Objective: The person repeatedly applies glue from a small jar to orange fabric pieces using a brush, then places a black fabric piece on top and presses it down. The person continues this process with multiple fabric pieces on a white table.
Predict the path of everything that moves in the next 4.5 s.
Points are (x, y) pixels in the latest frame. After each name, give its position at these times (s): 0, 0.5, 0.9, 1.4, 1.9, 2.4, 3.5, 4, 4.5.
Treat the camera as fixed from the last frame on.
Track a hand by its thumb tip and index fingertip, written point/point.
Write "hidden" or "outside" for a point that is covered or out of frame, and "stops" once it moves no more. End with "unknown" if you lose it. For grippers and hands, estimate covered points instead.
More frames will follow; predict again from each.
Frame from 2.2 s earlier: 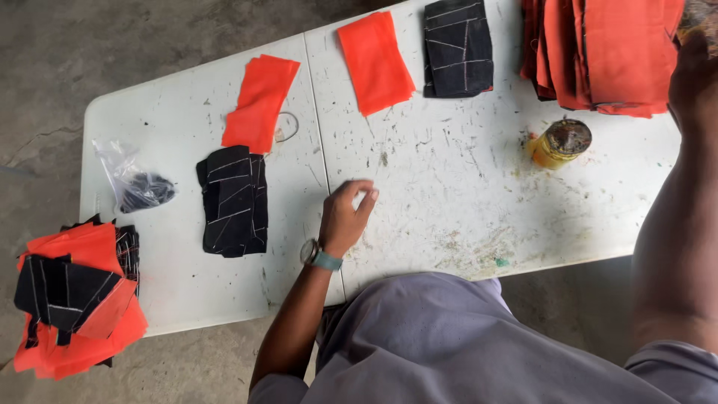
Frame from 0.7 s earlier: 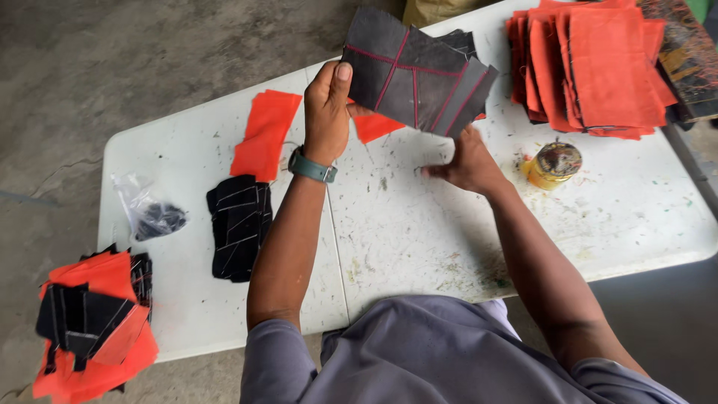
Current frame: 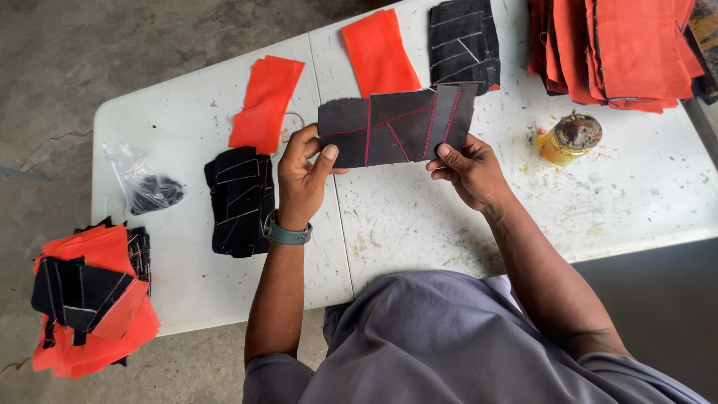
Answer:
black stitched patchwork fabric piece: (395, 127) (393, 139) (417, 135) (407, 203) (402, 211) stops
orange rectangular fabric piece: (379, 53) (379, 53) (379, 53) (379, 53) (379, 53) (373, 56) (343, 37) (302, 51) (396, 85)
left hand: (333, 146)/(328, 123) (349, 164)/(335, 145) (382, 180)/(375, 163) (378, 116)/(375, 105) (382, 125)/(378, 112) (382, 91)/(378, 99) (318, 36)/(315, 41) (277, 8)/(268, 35) (345, 63)/(350, 50)
right hand: (444, 145)/(436, 143) (447, 151)/(444, 146) (435, 151)/(440, 132) (414, 231)/(405, 207) (428, 122)/(436, 102) (419, 115)/(421, 99) (401, 121)/(386, 81) (404, 116)/(385, 81) (450, 113)/(428, 108)

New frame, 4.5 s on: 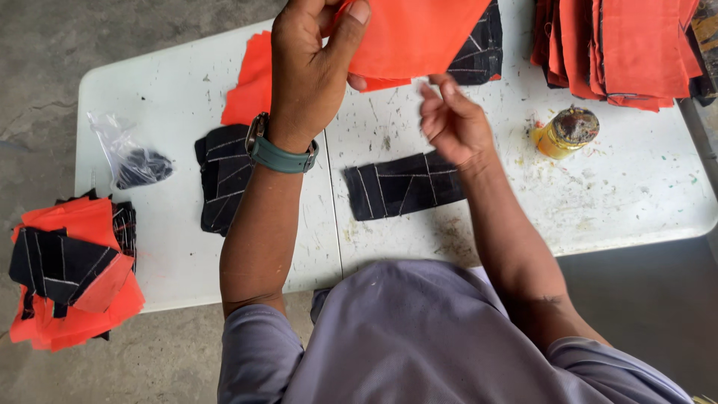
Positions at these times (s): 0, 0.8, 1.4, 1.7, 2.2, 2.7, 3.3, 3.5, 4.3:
orange rectangular fabric piece: (417, 34) (398, 170) (398, 171) (397, 157) (402, 173) stops
left hand: (357, 12)/outside (360, 185)/(341, 161) (355, 195)/(329, 165) (349, 185)/(320, 154) (361, 205)/(336, 173) (360, 208)/(335, 176) (359, 209)/(338, 179) stops
right hand: (456, 85)/(433, 79) (449, 168)/(453, 153) (450, 174)/(465, 151) (452, 168)/(471, 149) (456, 182)/(472, 156) stops

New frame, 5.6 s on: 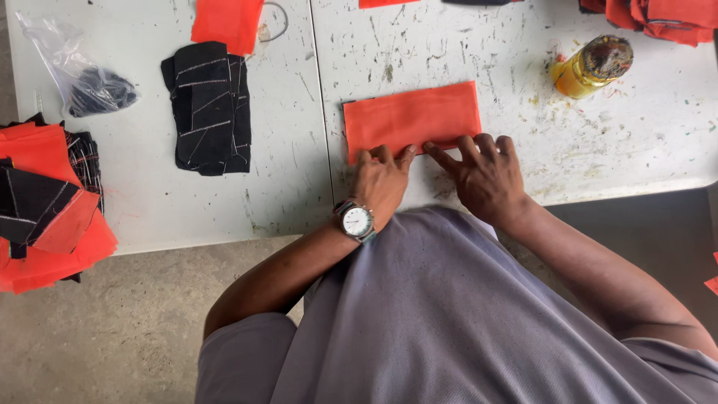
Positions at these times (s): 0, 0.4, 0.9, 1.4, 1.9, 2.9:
left hand: (394, 169)/(408, 141) (347, 183)/(363, 154) (351, 149)/(353, 135) (412, 102)/(407, 96) (397, 96)/(387, 98) (388, 106)/(378, 84)
right hand: (458, 167)/(430, 144) (479, 175)/(460, 143) (500, 165)/(492, 140) (431, 108)/(433, 93) (433, 92)/(436, 72) (404, 131)/(401, 117)

